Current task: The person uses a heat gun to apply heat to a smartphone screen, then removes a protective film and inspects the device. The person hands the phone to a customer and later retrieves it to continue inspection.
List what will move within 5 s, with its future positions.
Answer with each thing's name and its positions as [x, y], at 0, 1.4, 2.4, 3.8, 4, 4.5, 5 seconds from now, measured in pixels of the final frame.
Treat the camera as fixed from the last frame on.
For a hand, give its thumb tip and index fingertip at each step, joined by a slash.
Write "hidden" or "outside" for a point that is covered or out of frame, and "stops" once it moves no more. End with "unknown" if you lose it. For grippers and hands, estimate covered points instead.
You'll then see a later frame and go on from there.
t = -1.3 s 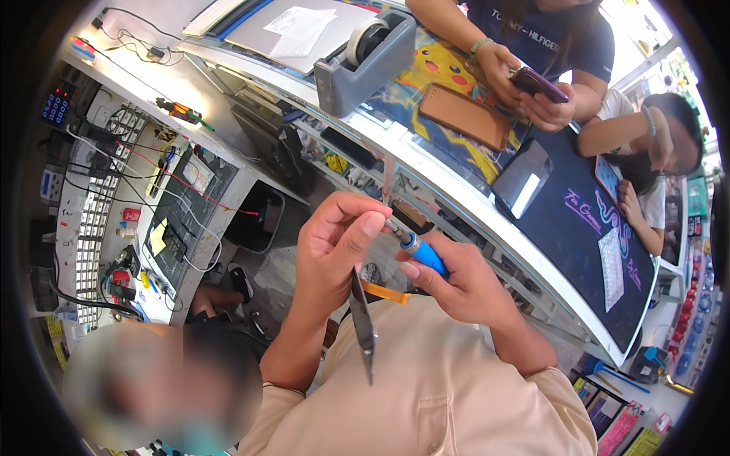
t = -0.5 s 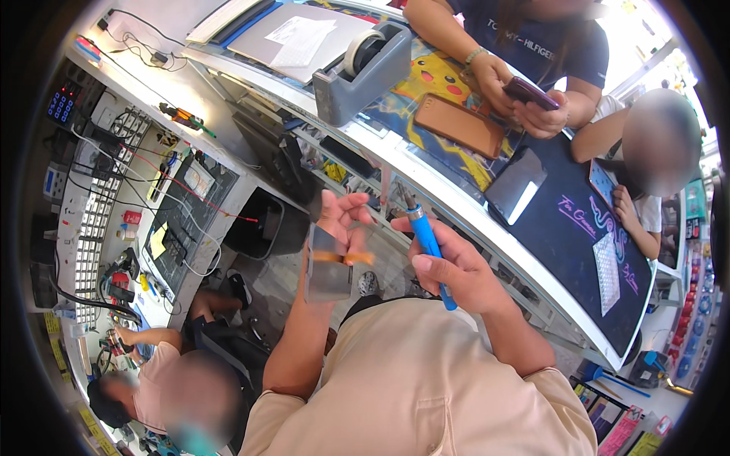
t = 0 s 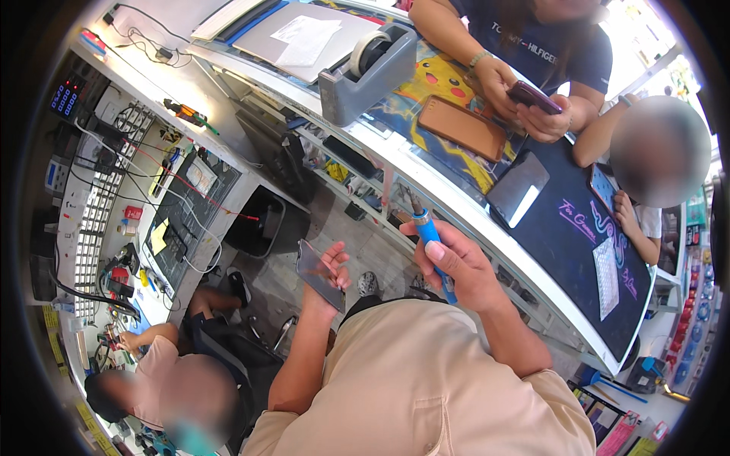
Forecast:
blue pen-shaped rotary tool: [432, 245] [415, 235] [432, 266] [439, 263] [438, 262] [439, 264] [435, 272]
phone screen panel with orange flex cable: [321, 276] [362, 281] [346, 274] [353, 284] [353, 283] [354, 285] [357, 289]
left hand: [313, 248]/[341, 246] [327, 272]/[388, 252] [332, 269]/[375, 252] [337, 276]/[377, 244] [336, 276]/[378, 243] [326, 281]/[380, 267] [339, 280]/[382, 247]
right hand: [431, 244]/[403, 230] [395, 248]/[385, 234] [417, 286]/[407, 243] [427, 283]/[416, 241] [426, 285]/[416, 241] [427, 286]/[416, 244] [431, 288]/[413, 252]

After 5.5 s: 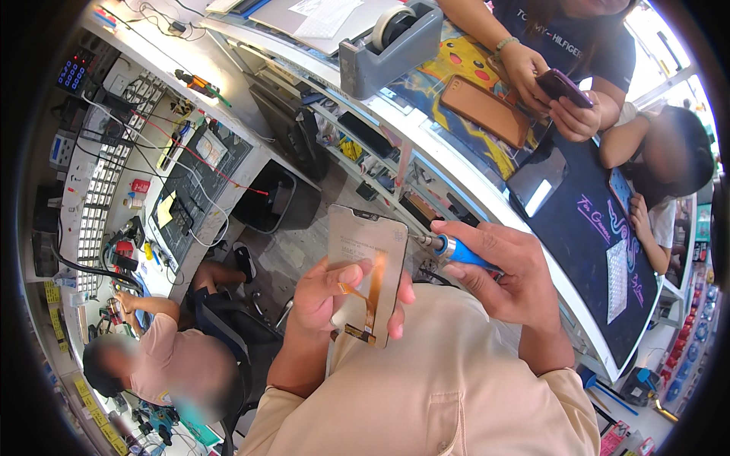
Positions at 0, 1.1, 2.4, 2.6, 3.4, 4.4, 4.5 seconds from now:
blue pen-shaped rotary tool: [461, 253] [466, 246] [469, 247] [469, 246] [467, 248] [497, 258] [501, 242]
left hand: [346, 269]/[400, 258] [360, 272]/[401, 248] [365, 279]/[402, 250] [364, 277]/[401, 250] [362, 275]/[400, 249] [375, 281]/[408, 253] [382, 287]/[409, 260]
right hand: [450, 273]/[443, 228] [462, 265]/[451, 216] [467, 269]/[456, 221] [467, 267]/[456, 221] [465, 270]/[454, 223] [462, 282]/[454, 247] [457, 261]/[452, 235]

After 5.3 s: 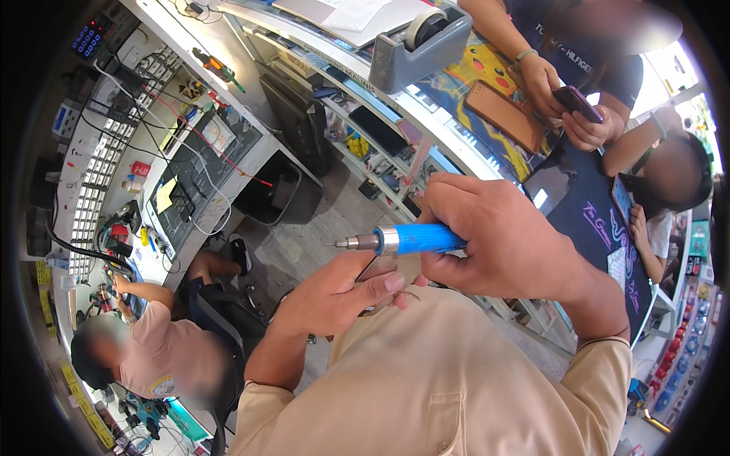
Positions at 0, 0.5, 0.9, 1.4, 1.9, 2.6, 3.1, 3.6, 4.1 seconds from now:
blue pen-shaped rotary tool: [417, 238] [463, 193] [456, 192] [424, 209] [383, 230] [599, 303] [592, 315] [619, 292] [610, 275]
phone screen panel with orange flex cable: [382, 269] [397, 266] [394, 269] [373, 274] [342, 266] [471, 244] [618, 266] [648, 263] [609, 281]
left hand: [399, 279]/[416, 265] [401, 284]/[428, 271] [398, 286]/[423, 276] [386, 291]/[408, 279] [367, 276]/[389, 275] [443, 220]/[474, 239] [594, 241]/[591, 212] [611, 226]/[605, 202] [542, 273]/[539, 260]
right hand: [438, 246]/[447, 231] [448, 242]/[453, 231] [440, 231]/[447, 231] [419, 250]/[410, 238] [392, 243]/[400, 226] [608, 296]/[587, 312] [580, 316]/[575, 304] [611, 290]/[605, 293] [603, 281]/[600, 284]

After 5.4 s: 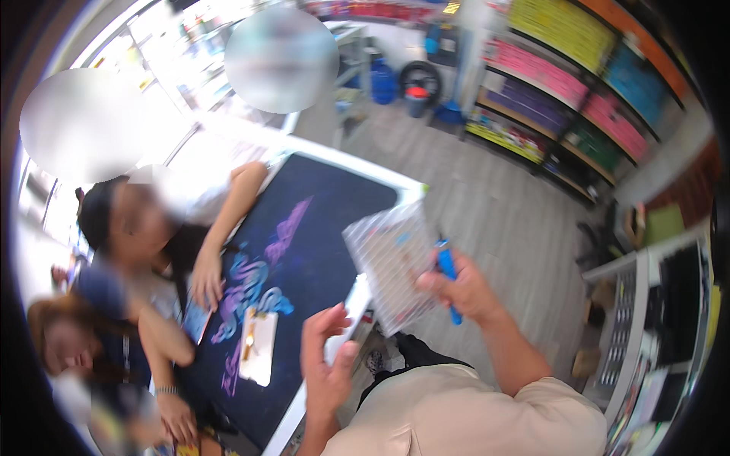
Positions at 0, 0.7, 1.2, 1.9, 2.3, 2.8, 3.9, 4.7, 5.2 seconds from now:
blue pen-shaped rotary tool: [448, 277] [634, 316] [652, 338] [668, 332] [668, 324] [653, 345] [608, 381] [326, 242] [334, 246]
bubble wrap pouch: [395, 266] [620, 299] [701, 241] [713, 243] hidden hidden hidden hidden hidden
left hand: [350, 340]/[341, 315] [618, 299]/[620, 294] [697, 239]/[702, 240] unknown
right hand: [421, 279]/[426, 270] [629, 312]/[629, 307] [653, 328]/[650, 330] [668, 325]/[665, 328] [669, 319]/[664, 322] [654, 343]/[648, 347] [613, 377]/[604, 382] [328, 246]/[311, 241] [285, 314]/[266, 299]

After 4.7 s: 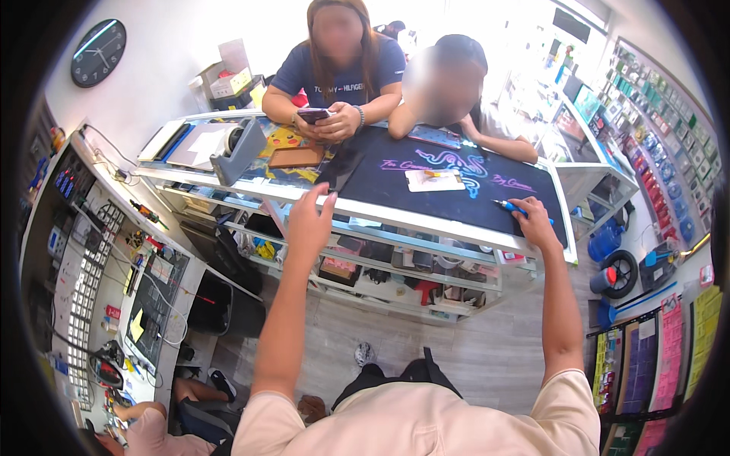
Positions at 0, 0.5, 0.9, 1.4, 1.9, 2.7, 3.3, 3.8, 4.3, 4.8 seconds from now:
black smartphone: [335, 176] [349, 166] [385, 178] [370, 160] [378, 158] [382, 165] [299, 205] [202, 252] [197, 222] [202, 220]
left hand: [335, 197]/[323, 188] [351, 186]/[339, 179] [367, 187]/[371, 156] [372, 147]/[359, 134] [377, 138]/[381, 132] [392, 163]/[373, 134] [246, 204]/[290, 181] [178, 241]/[205, 231] [180, 205]/[202, 200] [186, 202]/[209, 198]
right hand: [515, 215]/[513, 203] [477, 190]/[481, 175] [416, 204]/[395, 168] [377, 187]/[380, 170] [392, 180]/[373, 184] [392, 185]/[380, 189] [347, 213]/[339, 233] [233, 170]/[242, 167] [241, 179]/[247, 164] [253, 149]/[258, 156]

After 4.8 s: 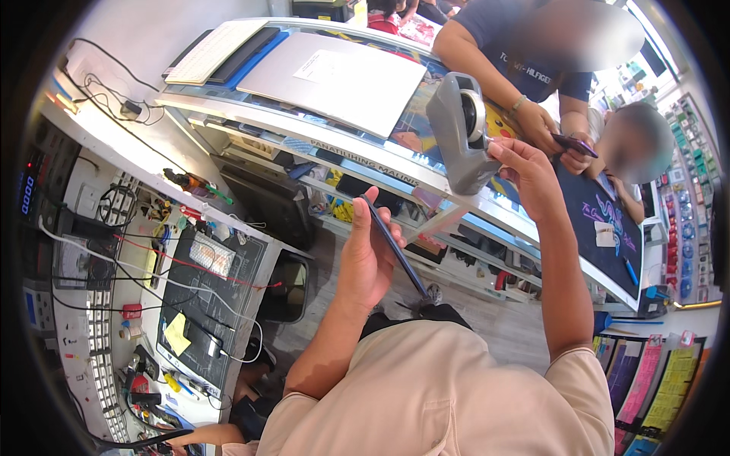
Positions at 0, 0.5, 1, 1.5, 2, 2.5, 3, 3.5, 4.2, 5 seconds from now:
black smartphone: [395, 247] [408, 244] [421, 243] [458, 231] [490, 236] [490, 233] [487, 233] [476, 237] [456, 251] [470, 235]
small strip of clear tape: hidden [490, 161] [488, 202] [483, 250] [504, 247] [503, 243] [493, 243] hidden hidden hidden
left hand: [349, 202]/[380, 191] [371, 196]/[397, 189] [393, 199]/[399, 190] [466, 227]/[429, 196] [505, 242]/[457, 200] [511, 243]/[456, 197] [510, 242]/[452, 196] [476, 234]/[442, 197] [444, 236]/[431, 203] [462, 223]/[452, 204]
right hand: [496, 144]/[488, 151] [494, 182]/[486, 190] [482, 242]/[476, 249] [494, 253]/[489, 263] [513, 252]/[504, 266] [512, 248]/[503, 264] [503, 249]/[498, 265] [488, 258]/[503, 273] [480, 279]/[474, 221] [483, 257]/[505, 185]

